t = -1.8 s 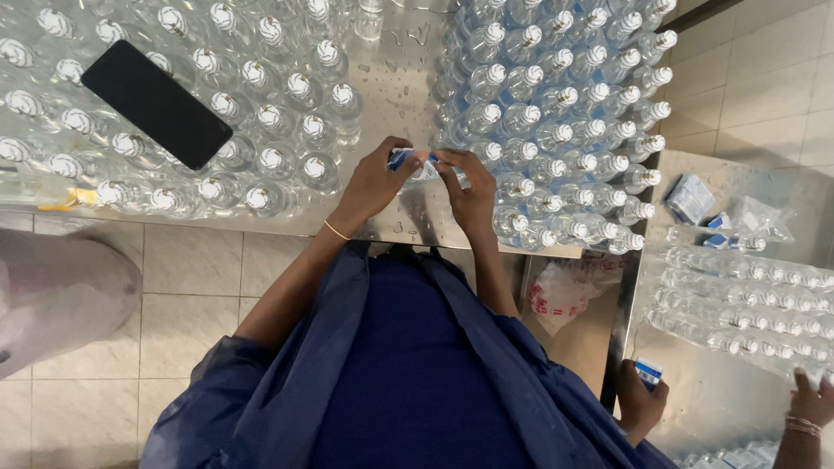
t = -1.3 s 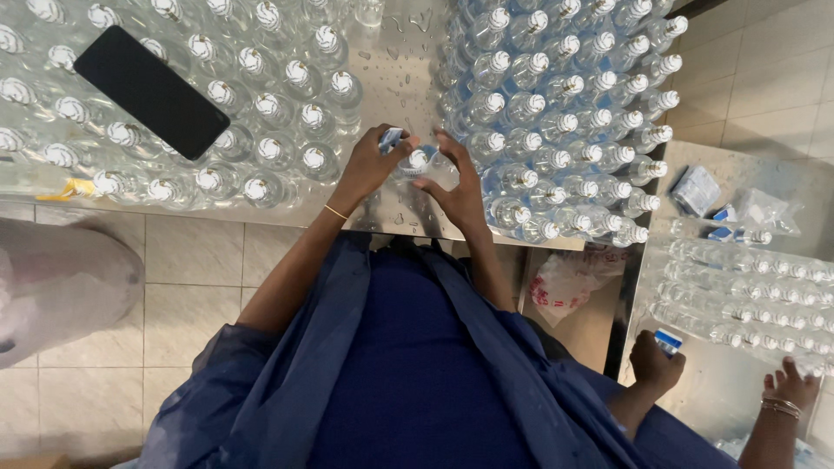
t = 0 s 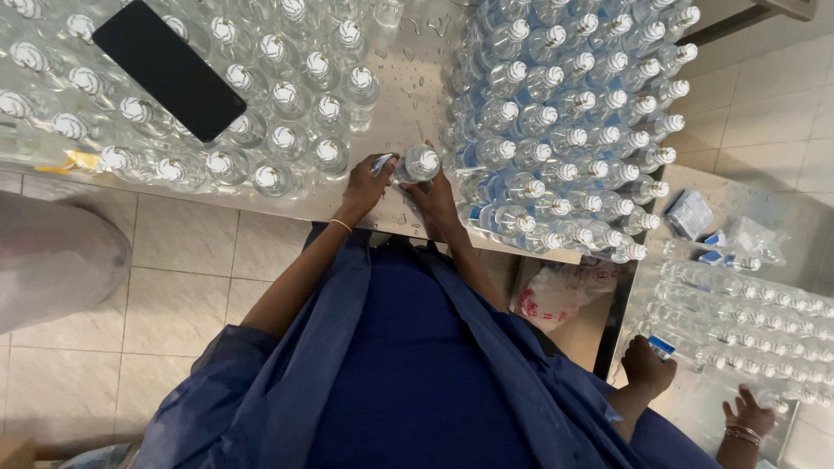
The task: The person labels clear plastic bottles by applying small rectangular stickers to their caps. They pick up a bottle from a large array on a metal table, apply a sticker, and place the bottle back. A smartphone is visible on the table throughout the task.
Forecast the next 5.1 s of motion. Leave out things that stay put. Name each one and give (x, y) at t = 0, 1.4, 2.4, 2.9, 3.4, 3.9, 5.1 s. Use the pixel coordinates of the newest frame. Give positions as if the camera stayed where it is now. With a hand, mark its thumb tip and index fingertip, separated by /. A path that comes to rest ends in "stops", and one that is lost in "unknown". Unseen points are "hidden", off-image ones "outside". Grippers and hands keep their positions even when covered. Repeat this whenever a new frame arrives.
stack of blue and white labels: (380, 164) (406, 192) (385, 215) (380, 199) (401, 154) (412, 147) (384, 160)
clear bottle with white cap: (421, 164) (489, 179) stops
clear bottle with white cap: (330, 154) (330, 154) (330, 154) (330, 154) (330, 154) (435, 164) (420, 168)
blue and white label sleeve: (412, 169) (467, 180) stops
blue and white label sleeve: hidden hidden (396, 229) (403, 206) (429, 161) (435, 165) (410, 171)
left hand: (400, 159)/(395, 160) (434, 193)/(433, 190) (411, 235)/(398, 227) (422, 203)/(409, 190) (425, 159)/(429, 151) (436, 151)/(427, 146) (403, 155)/(406, 156)
right hand: (390, 184)/(426, 139) (447, 198)/(473, 167) (406, 218)/(435, 192) (422, 207)/(423, 191) (451, 172)/(448, 161) (454, 178)/(452, 159) (401, 183)/(438, 142)

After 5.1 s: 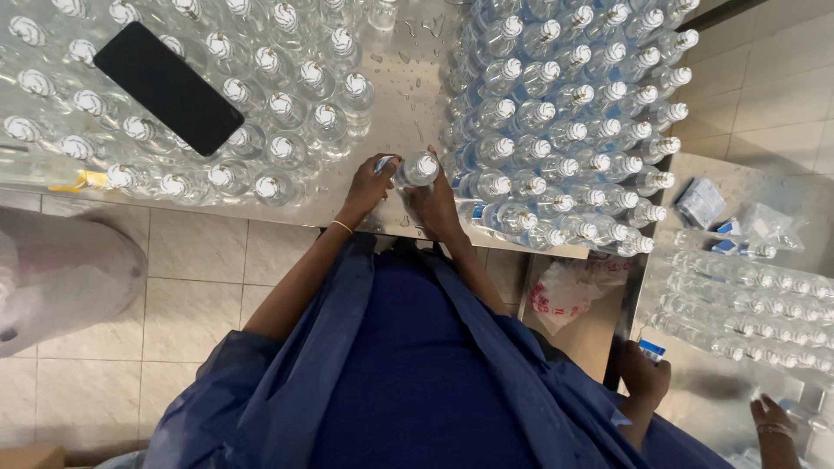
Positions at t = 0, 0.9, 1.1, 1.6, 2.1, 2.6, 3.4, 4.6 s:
stack of blue and white labels: (383, 164) (382, 163) (390, 167) (430, 209) (332, 219) (345, 210) (365, 182) (369, 151)
clear bottle with white cap: (420, 169) (420, 169) (421, 178) (475, 215) stops
clear bottle with white cap: (356, 90) (356, 90) (356, 90) (356, 90) (354, 92) (398, 166) stops
blue and white label sleeve: (410, 173) (411, 173) (412, 180) (461, 214) stops
blue and white label sleeve: hidden hidden hidden hidden hidden (351, 229) (395, 197) (400, 167)
left hand: (401, 158)/(404, 158) (398, 159)/(403, 160) (409, 165)/(412, 170) (455, 208)/(451, 210) (344, 214)/(356, 196) (367, 221)/(363, 213) (393, 188)/(393, 171) (384, 148)/(389, 145)
right hand: (401, 186)/(435, 144) (401, 200)/(442, 153) (409, 200)/(443, 162) (464, 238)/(481, 216) (339, 131)/(363, 75) (378, 193)/(415, 163) (412, 196)/(409, 187) (382, 183)/(422, 132)

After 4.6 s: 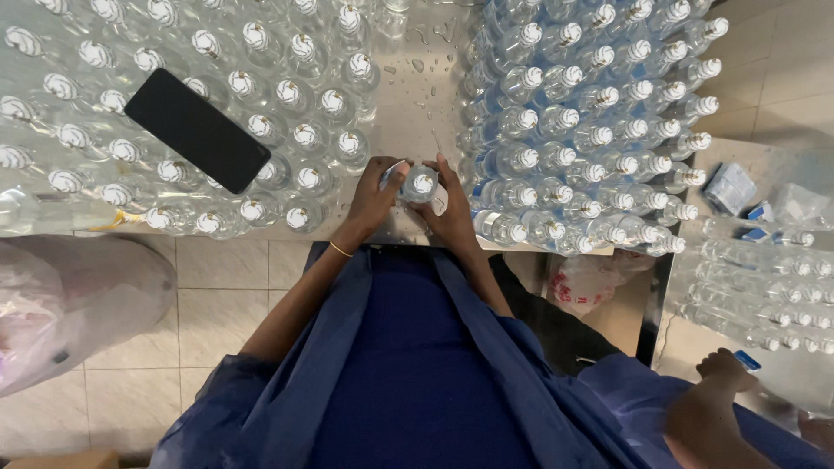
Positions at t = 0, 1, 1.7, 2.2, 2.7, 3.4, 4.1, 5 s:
stack of blue and white labels: (391, 175) (377, 184) (386, 182) (388, 175) (386, 178) (394, 183) (391, 187) (434, 93)
clear bottle with white cap: (418, 184) (417, 186) (424, 161) (459, 15) outside stops
clear bottle with white cap: hidden hidden hidden hidden outside outside outside (409, 50)
blue and white label sleeve: (422, 188) (407, 188) (420, 166) (454, 20) (470, 2) stops
left hand: (406, 172)/(410, 166) (392, 179)/(397, 170) (398, 177)/(403, 171) (399, 180)/(407, 177) (397, 184)/(406, 182) (408, 187)/(417, 185) (406, 191)/(414, 190) (447, 96)/(445, 67)
right hand: (407, 206)/(443, 154) (387, 198)/(424, 150) (437, 173)/(430, 145) outside outside outside outside outside

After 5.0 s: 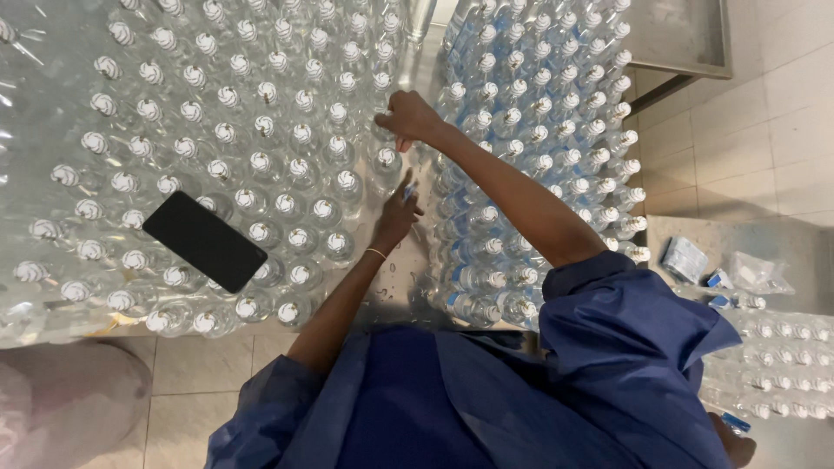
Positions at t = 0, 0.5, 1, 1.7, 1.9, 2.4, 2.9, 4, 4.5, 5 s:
stack of blue and white labels: (409, 193) (396, 185) (387, 184) (381, 298) (373, 314) (366, 322) (360, 338) (355, 322) (361, 297) (356, 276)
clear bottle with white cap: (387, 159) (349, 176) stops
clear bottle with white cap: hidden hidden (413, 10) (398, 219) (373, 262) (334, 281) (332, 279) (398, 283) stops
blue and white label sleeve: hidden hidden hidden hidden hidden hidden hidden (381, 325) (405, 306) (403, 286)
left hand: (420, 194)/(417, 172) (402, 189)/(397, 169) (393, 188)/(392, 173) (397, 289)/(407, 289) (391, 306)/(399, 304) (378, 318)/(391, 314) (388, 331)/(374, 299) (385, 338)/(372, 316) (385, 303)/(389, 298) (382, 281)/(379, 276)
right hand: (366, 121)/(388, 124) (402, 19)/(402, 28) outside (395, 216)/(405, 200) (367, 271)/(371, 252) (337, 273)/(341, 253) (327, 297)/(335, 274) (377, 334)/(392, 308) (410, 298)/(413, 285) (412, 279)/(409, 269)

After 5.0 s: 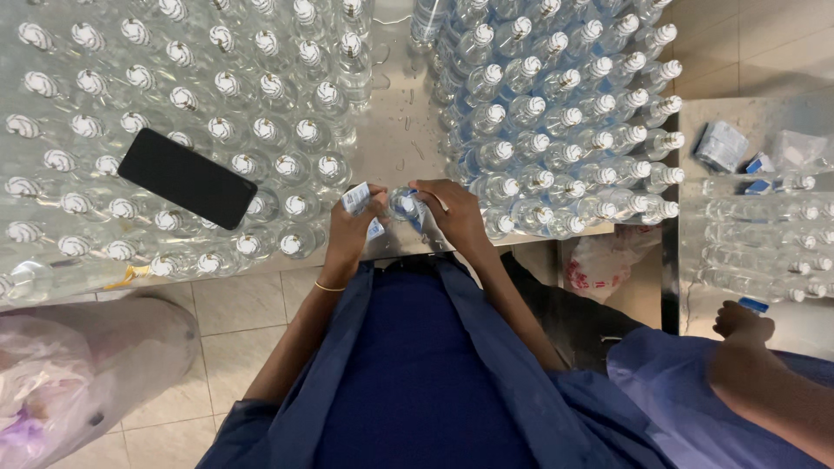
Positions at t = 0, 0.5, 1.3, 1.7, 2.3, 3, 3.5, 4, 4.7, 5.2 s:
stack of blue and white labels: (358, 202) (368, 209) (370, 211) (372, 211) (367, 208) (369, 187) (375, 191) stops
clear bottle with white cap: (404, 203) (407, 205) (403, 203) (404, 203) (401, 206) (396, 74) outside outside outside outside
blue and white label sleeve: (409, 207) (412, 204) (398, 205) (399, 204) (395, 208) (397, 89) outside outside outside outside
left hand: (387, 205)/(383, 200) (391, 211)/(388, 202) (384, 215)/(387, 193) (381, 215)/(387, 193) (379, 215)/(383, 197) (384, 190)/(387, 179) (390, 191)/(397, 185) stops
right hand: (418, 198)/(413, 188) (406, 228)/(429, 175) (390, 226)/(409, 174) (390, 227)/(404, 178) (400, 232)/(408, 186) (406, 80)/(397, 41) outside unknown

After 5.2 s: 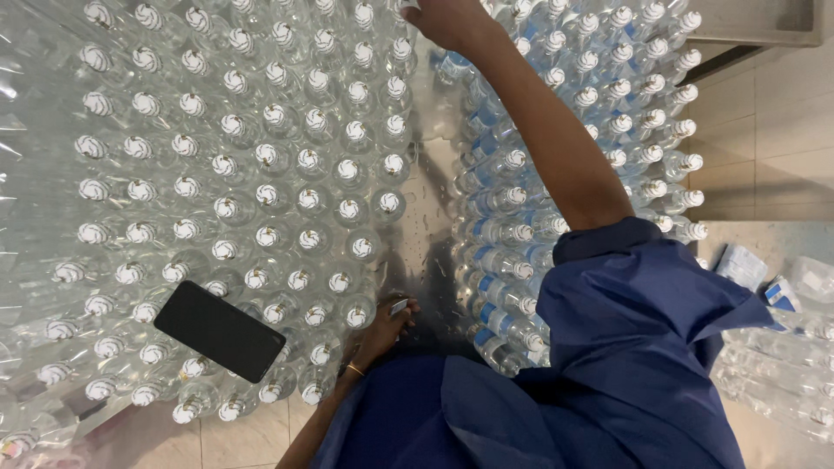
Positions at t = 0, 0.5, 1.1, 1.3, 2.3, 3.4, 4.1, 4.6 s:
stack of blue and white labels: (399, 306) (403, 310) (414, 291) (422, 294) (418, 314) (442, 364) hidden hidden
clear bottle with white cap: hidden hidden (432, 120) (451, 153) (443, 272) (449, 310) (360, 355) (369, 342)
left hand: (412, 311)/(421, 305) (415, 317)/(424, 310) (427, 299)/(433, 285) (434, 306)/(442, 287) (436, 322)/(439, 301) (449, 371)/(460, 354) (417, 353)/(413, 340) (408, 335)/(396, 319)

